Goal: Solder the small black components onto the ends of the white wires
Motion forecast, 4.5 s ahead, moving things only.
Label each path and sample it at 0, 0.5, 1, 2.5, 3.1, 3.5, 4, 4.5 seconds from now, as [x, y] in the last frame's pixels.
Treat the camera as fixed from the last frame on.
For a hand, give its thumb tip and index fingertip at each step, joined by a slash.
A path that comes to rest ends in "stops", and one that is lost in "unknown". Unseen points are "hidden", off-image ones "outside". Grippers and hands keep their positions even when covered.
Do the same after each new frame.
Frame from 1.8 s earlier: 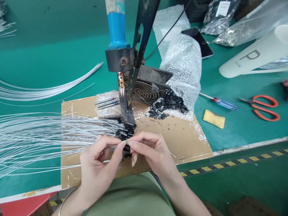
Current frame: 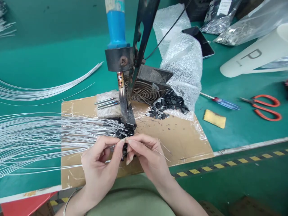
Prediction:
thin silver solder wire: [156, 151] [156, 151] [157, 151] hidden [196, 131] [193, 138] [166, 143] [161, 146]
small black component: hidden hidden hidden hidden [172, 117] [165, 122] [137, 135] [130, 137]
left hand: [120, 142]/[121, 146] [120, 143]/[122, 146] [121, 142]/[122, 147] [121, 141]/[122, 143] [121, 141]/[122, 144] [121, 139]/[120, 143] [121, 138]/[121, 140] [125, 141]/[125, 144]
right hand: [130, 141]/[127, 143] [130, 141]/[127, 143] [130, 142]/[127, 144] [162, 125]/[151, 126] [171, 117]/[174, 118] [165, 120]/[168, 122] [138, 131]/[138, 133] [132, 134]/[132, 137]

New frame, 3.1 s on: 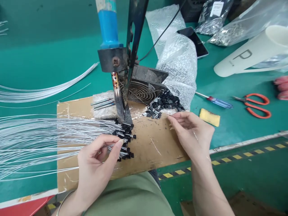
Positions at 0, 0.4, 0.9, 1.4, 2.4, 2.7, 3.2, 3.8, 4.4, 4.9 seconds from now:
thin silver solder wire: [191, 130] [189, 138] [162, 143] [157, 146] [155, 148] [150, 147] [149, 145] stops
pair of white wires: [109, 146] [108, 145] [108, 143] [110, 143] [109, 139] [107, 136] [107, 132] [106, 130] stops
small black component: [168, 116] [162, 121] [134, 135] [127, 138] [124, 134] [122, 130] [121, 126] stops
left hand: [118, 142]/[119, 145] [118, 140]/[117, 144] [118, 139]/[118, 141] [122, 142]/[122, 145] [122, 136]/[121, 140] [119, 132]/[119, 137] [118, 128]/[118, 131] [117, 125]/[117, 129] stops
right hand: [168, 117]/[171, 117] [162, 120]/[164, 122] [135, 132]/[135, 134] [128, 135]/[129, 137] [147, 135]/[138, 127] [140, 136]/[143, 147] [134, 135]/[139, 142] [134, 132]/[139, 140] stops

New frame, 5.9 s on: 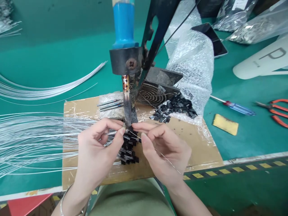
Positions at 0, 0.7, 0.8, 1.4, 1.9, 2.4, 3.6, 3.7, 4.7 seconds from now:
right hand: [140, 137]/[146, 146] [140, 137]/[145, 146] [140, 137]/[145, 146] [140, 136]/[145, 145] [139, 137]/[145, 146] [139, 137]/[144, 146] [138, 138]/[142, 145] [137, 138]/[140, 145] [136, 138]/[139, 144]

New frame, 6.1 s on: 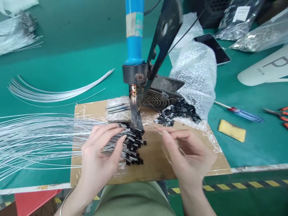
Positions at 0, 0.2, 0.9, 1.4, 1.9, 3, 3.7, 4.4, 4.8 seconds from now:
thin silver solder wire: [180, 149] [205, 150] [202, 147] [202, 146] [203, 149] [204, 154] [163, 190] [157, 178] [157, 168]
pair of white wires: hidden hidden [93, 84] [85, 71] [96, 81] [74, 59] [112, 175] [113, 165] [121, 158]
left hand: [122, 137]/[125, 134] [97, 118]/[96, 113] [96, 83]/[95, 85] [84, 73]/[86, 77] [97, 82]/[98, 85] [75, 65]/[75, 71] [111, 173]/[107, 182] [121, 167]/[118, 172] [133, 159]/[132, 165]
right hand: [163, 133]/[166, 141] [185, 129]/[189, 138] [184, 127]/[187, 135] [185, 128]/[186, 135] [185, 129]/[186, 136] [185, 131]/[185, 138] [133, 180]/[138, 188] [133, 167]/[137, 176] [141, 156]/[141, 164]

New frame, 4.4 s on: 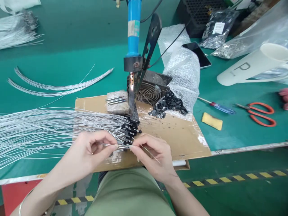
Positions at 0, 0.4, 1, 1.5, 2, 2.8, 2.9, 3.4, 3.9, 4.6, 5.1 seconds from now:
thin silver solder wire: [150, 154] [150, 147] [156, 144] [156, 141] [158, 139] [155, 139] [155, 139] [155, 139] [155, 139] [157, 139] [158, 136]
pair of white wires: [112, 146] [119, 142] [119, 135] [119, 135] stops
left hand: [119, 147]/[116, 152] [130, 141]/[129, 148] [129, 134]/[126, 140] [128, 134]/[127, 141] [129, 135]/[128, 143] [128, 132]/[127, 138] [128, 132]/[128, 138] [128, 133]/[127, 138] [127, 130]/[127, 135] [128, 132]/[127, 136] [127, 134]/[128, 138]
right hand: [130, 146]/[133, 154] [137, 138]/[137, 146] [136, 133]/[130, 132] [134, 135]/[132, 134] [135, 133]/[134, 136] [136, 130]/[133, 132] [137, 130]/[133, 132] [137, 130]/[134, 133] [136, 130]/[132, 130] [134, 131]/[133, 132] [136, 131]/[135, 135]

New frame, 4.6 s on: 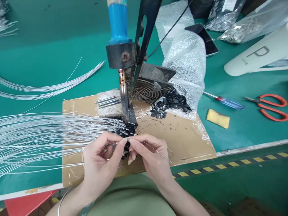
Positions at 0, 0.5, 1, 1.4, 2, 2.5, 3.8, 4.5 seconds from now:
thin silver solder wire: [157, 151] [159, 147] [158, 149] [155, 152] [185, 135] [191, 143] [156, 147] [153, 146]
small black component: hidden hidden hidden hidden [163, 115] [161, 123] [130, 140] [128, 132]
left hand: [123, 140]/[122, 145] [122, 143]/[124, 147] [123, 141]/[123, 145] [124, 141]/[124, 145] [121, 139]/[122, 140] [120, 139]/[121, 141] [127, 142]/[128, 148] [126, 136]/[126, 140]
right hand: [130, 141]/[129, 142] [132, 142]/[131, 146] [133, 140]/[130, 142] [132, 142]/[130, 141] [164, 118]/[165, 117] [160, 126]/[162, 122] [131, 136]/[133, 140] [149, 135]/[143, 124]

